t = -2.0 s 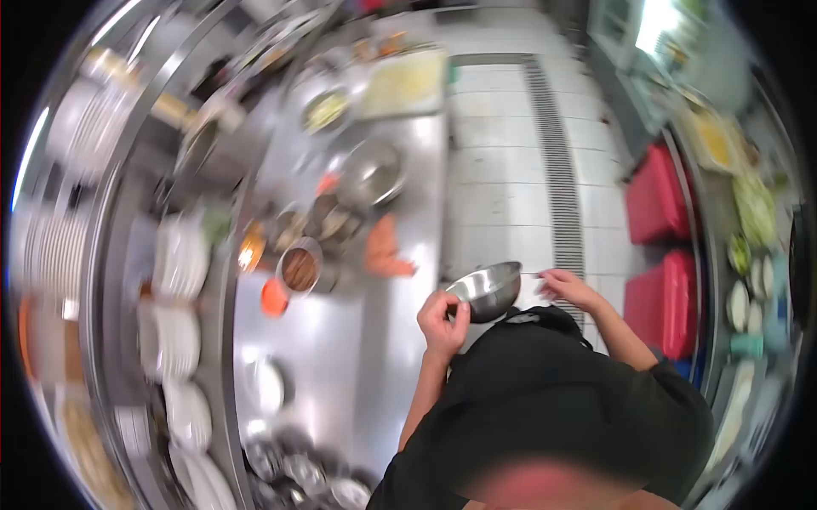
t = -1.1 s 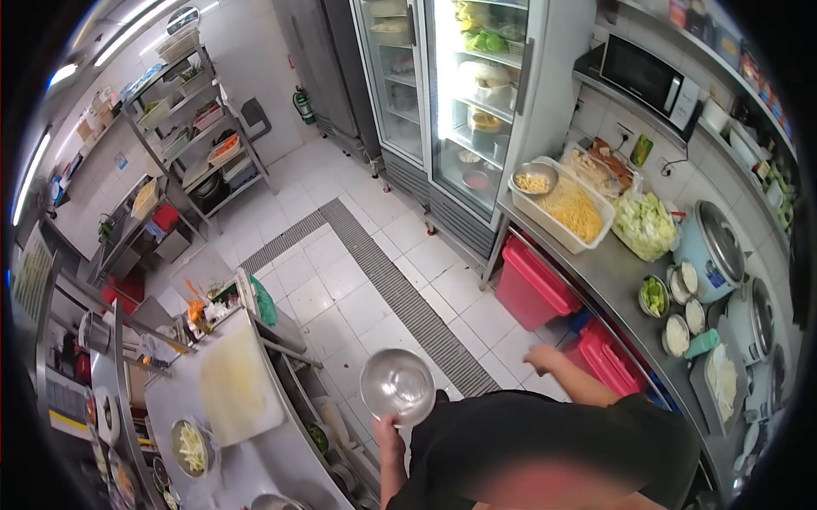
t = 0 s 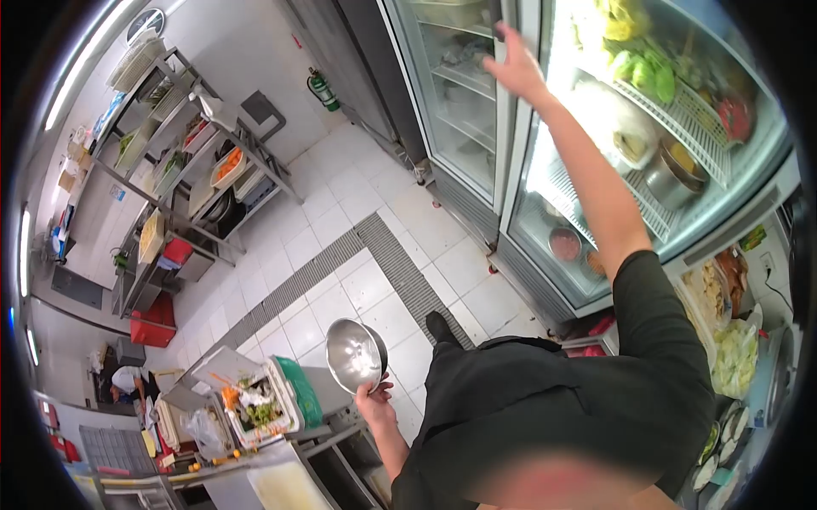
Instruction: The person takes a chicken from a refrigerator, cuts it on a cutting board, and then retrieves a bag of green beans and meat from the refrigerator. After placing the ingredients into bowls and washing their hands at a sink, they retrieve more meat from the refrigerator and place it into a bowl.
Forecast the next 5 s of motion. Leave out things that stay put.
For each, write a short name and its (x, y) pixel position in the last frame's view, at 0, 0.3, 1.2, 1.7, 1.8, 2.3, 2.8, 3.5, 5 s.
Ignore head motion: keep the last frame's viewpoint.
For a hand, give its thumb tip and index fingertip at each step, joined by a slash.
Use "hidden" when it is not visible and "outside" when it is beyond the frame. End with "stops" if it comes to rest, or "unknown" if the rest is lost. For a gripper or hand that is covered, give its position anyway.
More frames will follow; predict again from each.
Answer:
steel mixing bowl: (356, 356) (304, 271) (346, 118) (324, 200) (334, 213) (334, 243) (354, 434) outside outside
glass refrigerator door: (457, 89) (432, 50) (331, 23) (299, 30) (299, 30) (299, 30) (299, 30) hidden hidden
roast chicken half: hidden hidden outside outside outside (289, 87) (286, 312) (283, 508) outside
left hand: (367, 382)/(372, 369) (314, 297)/(320, 288) (349, 143)/(362, 134) (333, 211)/(331, 208) (341, 225)/(340, 224) (342, 265)/(338, 263) (378, 433)/(372, 441) outside outside
right hand: (490, 60)/(500, 29) (488, 5)/outside outside outside outside (313, 71)/(288, 67) (281, 295)/(272, 307) (280, 501)/outside (265, 466)/(263, 460)

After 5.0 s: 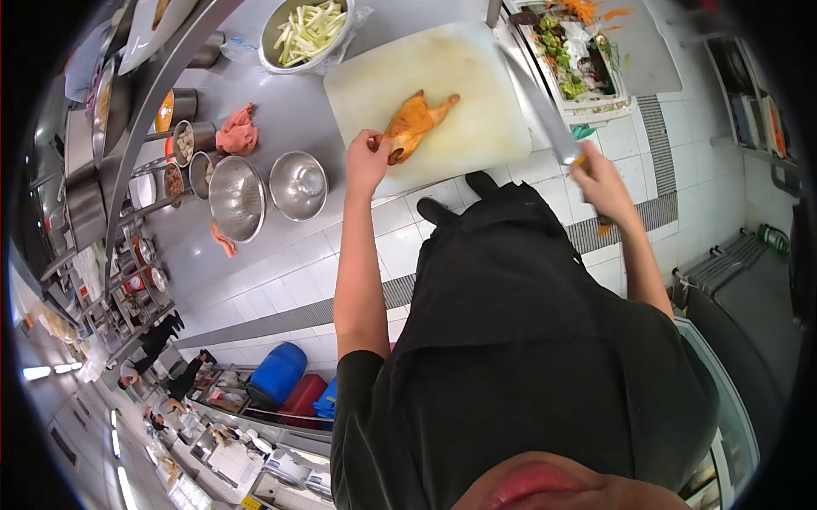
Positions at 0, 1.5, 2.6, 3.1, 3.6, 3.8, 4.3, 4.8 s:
steel mixing bowl: (297, 185) (297, 185) (290, 193) (280, 293) (199, 266) (182, 252) hidden hidden
roast chicken half: (414, 125) (428, 107) (281, 204) (297, 271) (203, 258) (182, 245) hidden hidden
cleaver with orange handle: (555, 127) (586, 131) outside outside hidden hidden hidden hidden
left hand: (388, 142)/(380, 137) (442, 133)/(409, 101) (300, 215)/(260, 207) (361, 347)/(354, 347) (466, 351)/(468, 356) (489, 337)/(492, 343) (542, 389)/(548, 393) (620, 455)/(632, 459)
right hand: (571, 168)/(577, 159) (599, 161)/(607, 155) (320, 187)/(320, 165) (307, 272)/(295, 260) (208, 257)/(206, 247) (191, 244)/(197, 234) (365, 379)/(365, 385) (461, 414)/(466, 417)

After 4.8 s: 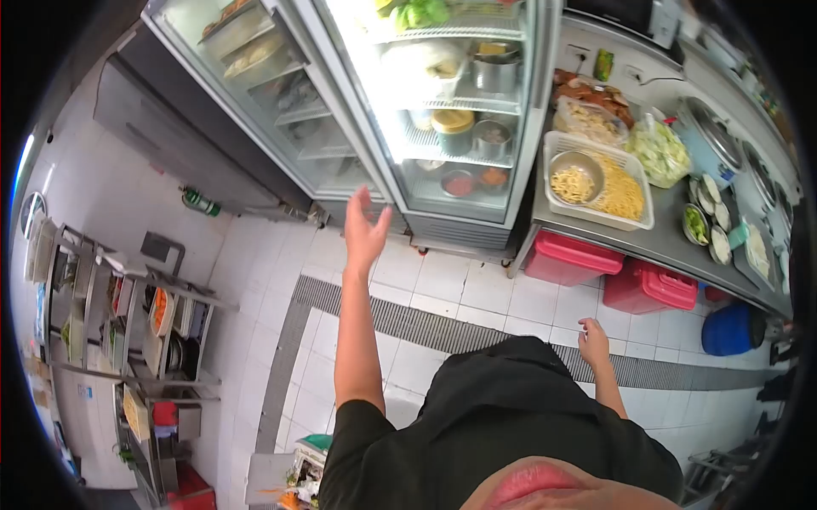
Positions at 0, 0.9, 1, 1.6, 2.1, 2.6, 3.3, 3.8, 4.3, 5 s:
glass refrigerator door: (274, 96) (260, 66) (232, 84) (182, 156) (186, 154) (188, 144) (185, 152) (181, 146) (212, 139) hidden
clear plastic bag of green beans: hidden hidden hidden hidden hidden hidden (273, 45) (268, 64) (297, 96) (527, 183)
left hand: (387, 210)/(367, 189) (267, 60)/(268, 63) (238, 94)/(246, 96) (157, 193)/(153, 199) (148, 202)/(144, 208) (146, 191)/(145, 195) (151, 206)/(148, 217) (154, 208)/(151, 209) (288, 227)/(295, 228) (507, 172)/(530, 182)
right hand: (585, 333)/(583, 323) (437, 162)/(430, 155) (421, 159)/(414, 153) (276, 53)/(271, 45) (316, 31)/(316, 24) (302, 17)/(302, 7) (274, 49)/(273, 43) (273, 55)/(273, 54) (315, 76)/(316, 75) (524, 200)/(544, 192)

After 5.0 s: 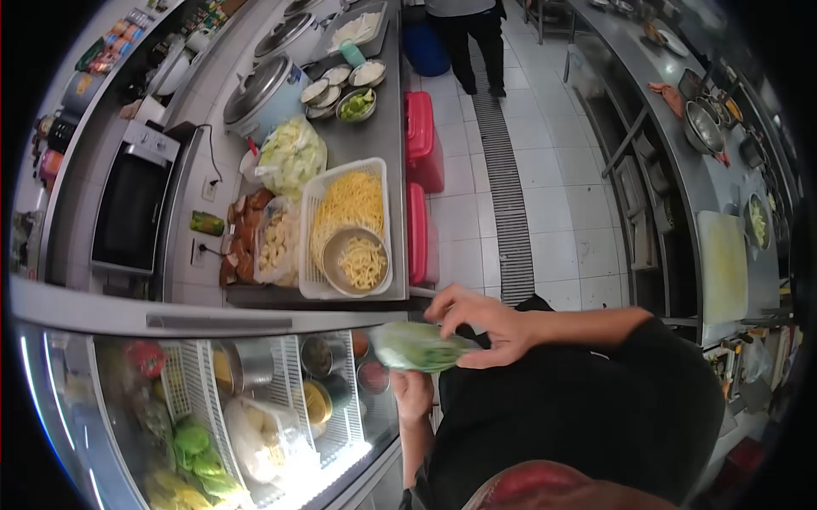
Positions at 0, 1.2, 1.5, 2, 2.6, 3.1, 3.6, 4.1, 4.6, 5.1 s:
clear plastic bag of green beans: (419, 346) (615, 50) (603, 16) outside outside outside outside outside outside outside
steel mixing bowl: hidden (646, 8) (646, 8) (646, 8) (646, 8) (646, 8) (643, 9) (649, 13) (645, 4) outside
left hand: (405, 367)/(399, 331) (603, 54)/(610, 48) (598, 19)/(603, 14) outside outside outside outside outside outside outside
right hand: (459, 355)/(444, 333) (613, 49)/(617, 52) (612, 18)/(615, 20) outside outside (639, 4)/(642, 3) (640, 7)/(642, 8) (644, 11)/(645, 12) (649, 0)/(654, 4) outside

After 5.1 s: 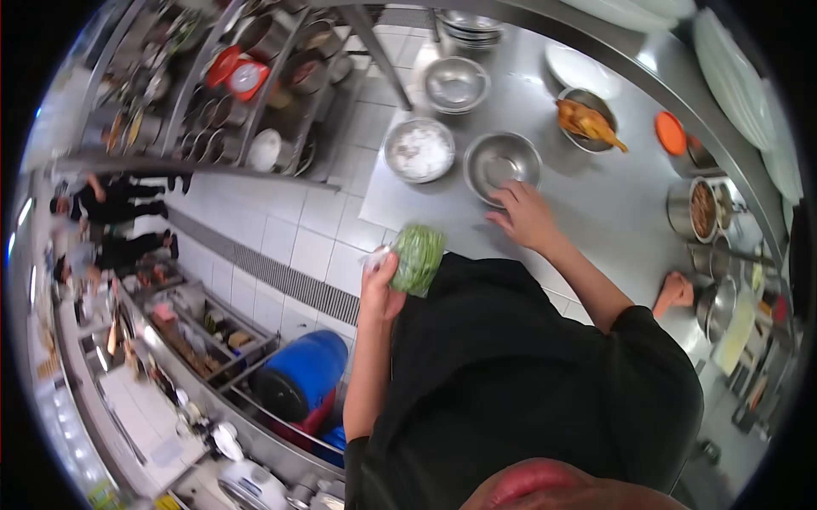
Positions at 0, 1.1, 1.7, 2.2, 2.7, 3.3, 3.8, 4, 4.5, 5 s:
clear plastic bag of green beans: (415, 259) (505, 153) (515, 144) (524, 158) (641, 259) (728, 401) hidden hidden hidden hidden
steel mixing bowl: (502, 167) (519, 144) (519, 144) (505, 148) (637, 169) stops
left hand: (393, 254)/(402, 243) (508, 165)/(494, 145) (506, 143)/(502, 131) (421, 296)/(417, 288) (447, 312)/(442, 303) (486, 397)/(485, 389) (577, 359)/(569, 358) (586, 370)/(577, 364) (528, 405)/(522, 403) (469, 422)/(465, 419)
right hand: (493, 214)/(497, 196) (527, 162)/(533, 153) (520, 145)/(521, 134) (534, 158)/(543, 147) (653, 261)/(658, 254) (726, 400)/(725, 406) (769, 357)/(765, 354) (768, 337)/(769, 329) (684, 351)/(682, 342) (567, 282)/(566, 269)

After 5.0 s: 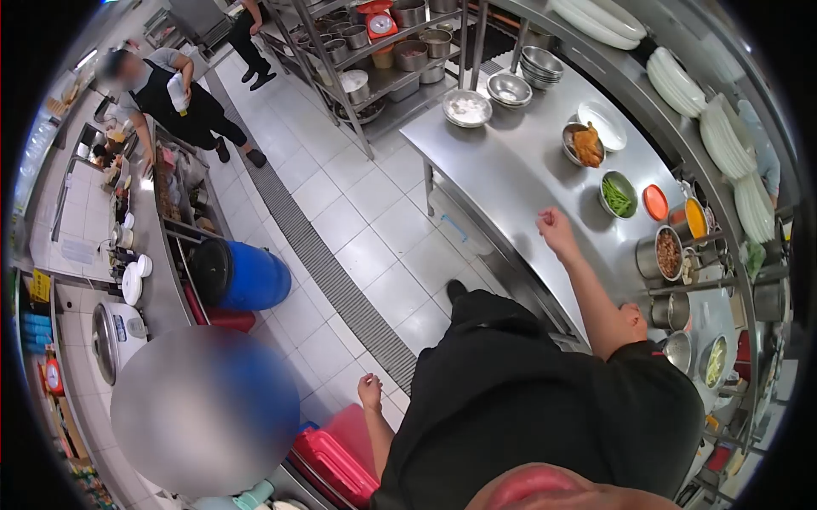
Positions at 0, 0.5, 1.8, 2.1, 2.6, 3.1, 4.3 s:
steel bowl with white powder: (466, 108) (467, 109) (466, 78) (411, 45) (388, 34) (397, 32) (436, 10)
left hand: (375, 375)/(372, 372) (309, 294)/(306, 294) (326, 72)/(334, 72) (355, 53)/(363, 52) (377, 25)/(381, 24) (386, 23)/(388, 24) (428, 11)/(430, 10)
right hand: (536, 221)/(537, 214) (487, 114)/(497, 108) (480, 98)/(487, 93) (423, 55)/(427, 56) outside (434, 4)/(441, 3) (429, 2)/(431, 2)

